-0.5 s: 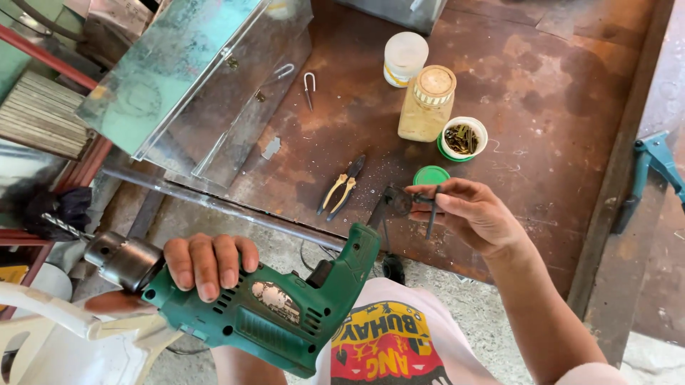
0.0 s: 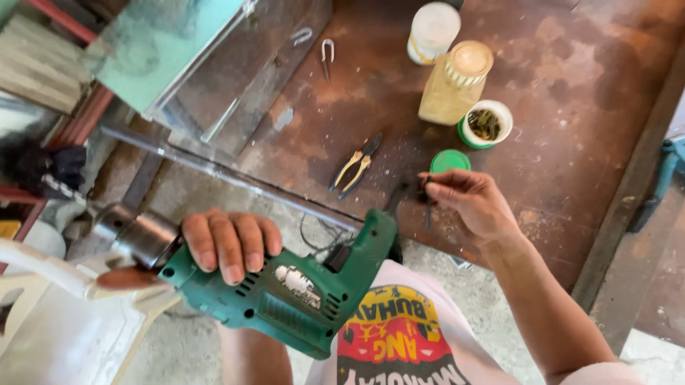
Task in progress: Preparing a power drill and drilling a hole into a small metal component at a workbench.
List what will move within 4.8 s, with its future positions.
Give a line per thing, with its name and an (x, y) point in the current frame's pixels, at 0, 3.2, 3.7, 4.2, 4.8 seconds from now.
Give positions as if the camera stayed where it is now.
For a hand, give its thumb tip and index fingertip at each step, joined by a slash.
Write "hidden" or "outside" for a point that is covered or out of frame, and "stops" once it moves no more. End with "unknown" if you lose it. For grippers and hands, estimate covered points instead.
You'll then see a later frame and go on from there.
green power drill: (280, 287) hidden (558, 17) (568, 109) (615, 16)
black drill power cord: (319, 233) outside (401, 306) (361, 175) (403, 199)
metal chuck key: (428, 201) hidden (395, 49) (574, 257) hidden
left hand: (113, 292)/(210, 271) outside (373, 347)/(366, 360) (276, 146)/(244, 183) (401, 280)/(378, 304)

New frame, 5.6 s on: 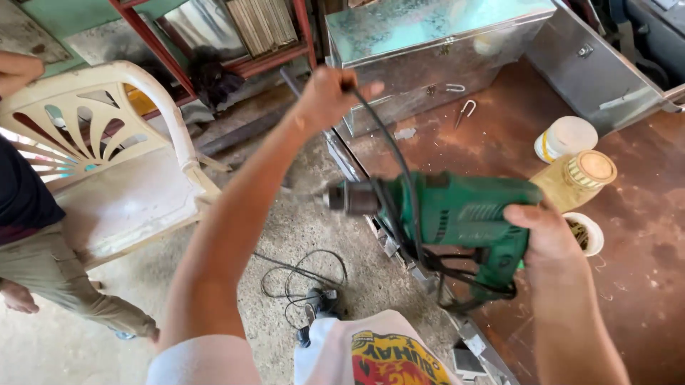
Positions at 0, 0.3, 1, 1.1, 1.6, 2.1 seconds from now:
green power drill: (462, 214) (464, 98) (294, 34) (287, 10) outside outside
black drill power cord: (387, 139) (349, 87) (220, 43) (231, 28) outside outside
left hand: (377, 87)/(350, 102) (321, 123)/(336, 143) (208, 74)/(234, 89) (217, 70)/(236, 81) outside outside
right hand: (516, 212)/(500, 185) (504, 80)/(477, 57) (309, 20)/(306, 15) outside outside outside

